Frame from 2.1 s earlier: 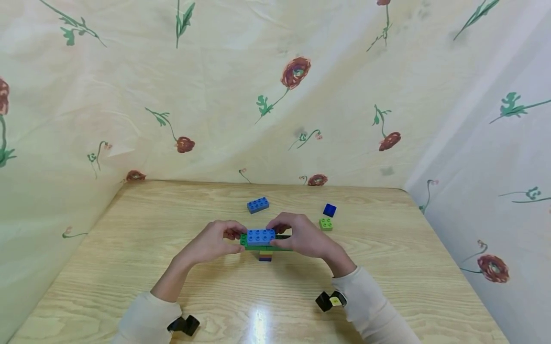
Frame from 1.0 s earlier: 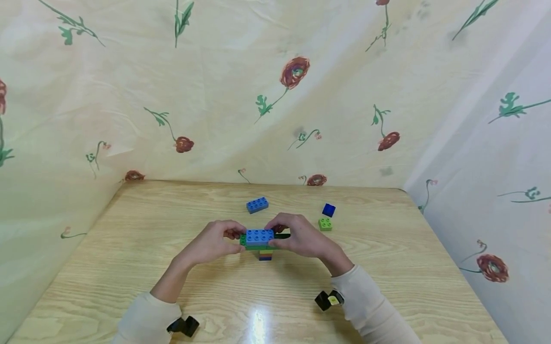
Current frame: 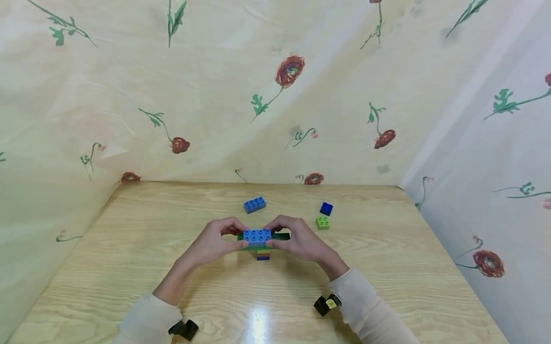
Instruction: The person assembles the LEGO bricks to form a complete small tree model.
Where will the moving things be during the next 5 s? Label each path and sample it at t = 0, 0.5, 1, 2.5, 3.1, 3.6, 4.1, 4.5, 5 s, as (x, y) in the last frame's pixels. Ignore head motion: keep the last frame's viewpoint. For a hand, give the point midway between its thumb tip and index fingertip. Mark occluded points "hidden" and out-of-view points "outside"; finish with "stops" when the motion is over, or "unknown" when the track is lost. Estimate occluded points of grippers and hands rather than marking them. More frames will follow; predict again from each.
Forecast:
lime green 2x2 brick: (323, 223) (323, 223) (323, 223) (323, 223) (321, 223) (321, 223) (321, 224) (320, 221) (310, 219)
right hand: (273, 238) (274, 238) (273, 238) (333, 216) (336, 221) (334, 221) (334, 223) (333, 221) (322, 220)

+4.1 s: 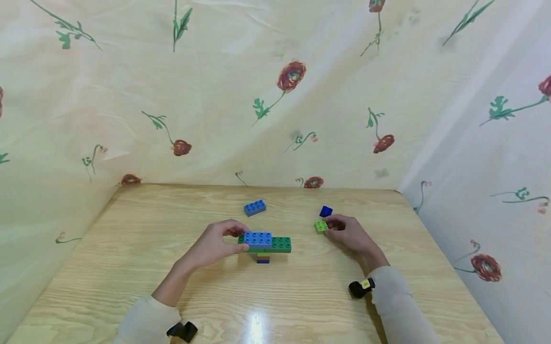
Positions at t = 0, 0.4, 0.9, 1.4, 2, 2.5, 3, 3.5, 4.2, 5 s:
lime green 2x2 brick: (321, 226) (320, 224) (311, 221) (297, 226) (281, 236) stops
right hand: (333, 226) (332, 224) (322, 223) (309, 227) (293, 237) (291, 240) stops

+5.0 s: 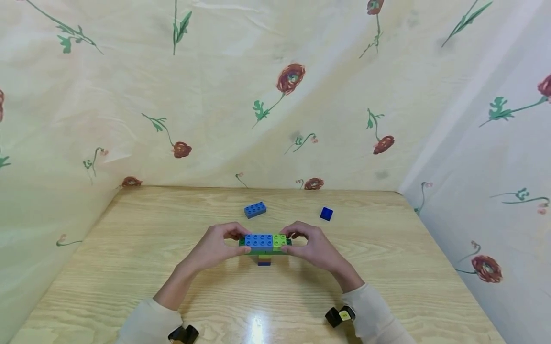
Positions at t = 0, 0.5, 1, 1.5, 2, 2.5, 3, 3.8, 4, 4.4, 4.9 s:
light blue 2x4 brick: (259, 241) (258, 241) (271, 244) stops
light blue 2x4 brick: (255, 209) (255, 209) (255, 209) (255, 209) (255, 209) (257, 210) (257, 208) (249, 196) (245, 193) (256, 198) (258, 220)
left hand: (260, 243) (260, 243) (254, 230) (252, 210) (258, 204) (260, 209) (261, 210) (252, 200) (250, 196) (258, 202) (262, 223)

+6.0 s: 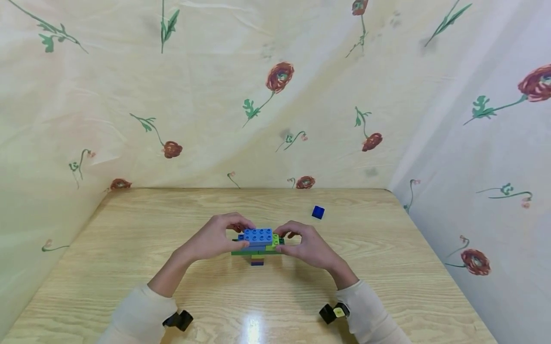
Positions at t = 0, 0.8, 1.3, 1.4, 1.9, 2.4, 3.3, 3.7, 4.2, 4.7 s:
right hand: (283, 243) (280, 235) (276, 237) (277, 237) (278, 237) (278, 237) (277, 238) (277, 237) (278, 237) (291, 227)

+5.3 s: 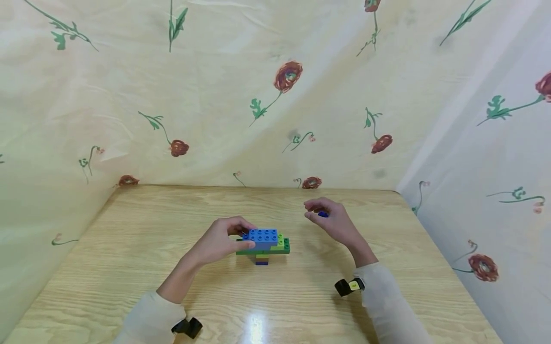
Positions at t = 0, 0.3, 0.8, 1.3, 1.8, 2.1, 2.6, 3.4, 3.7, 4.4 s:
dark blue 2x2 brick: (324, 213) (324, 213) (324, 213) (323, 213) (323, 212) (322, 209) (310, 207) (292, 209) (286, 211) (268, 221)
right hand: (314, 210) (319, 205) (332, 202) (337, 210) (336, 212) (334, 210) (323, 207) (305, 209) (299, 211) (281, 222)

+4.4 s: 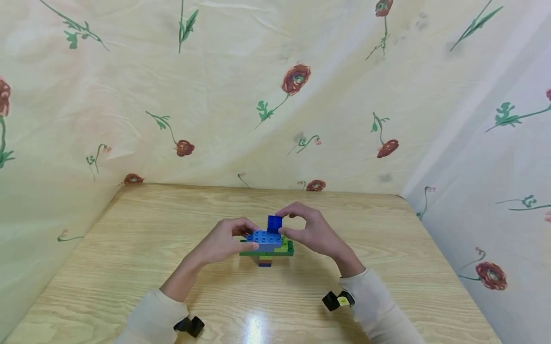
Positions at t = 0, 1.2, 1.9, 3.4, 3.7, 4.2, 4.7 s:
lime green 2x2 brick: (283, 244) (283, 244) (283, 244) (283, 244) (278, 254) (279, 251) (281, 243)
dark blue 2x2 brick: (275, 224) (268, 233) (267, 234) (267, 235) (268, 236) (268, 232) (270, 222)
left hand: (269, 238) (272, 235) (271, 235) (272, 235) (273, 236) (272, 232) (273, 226)
right hand: (286, 224) (280, 235) (279, 235) (280, 236) (280, 237) (281, 233) (283, 223)

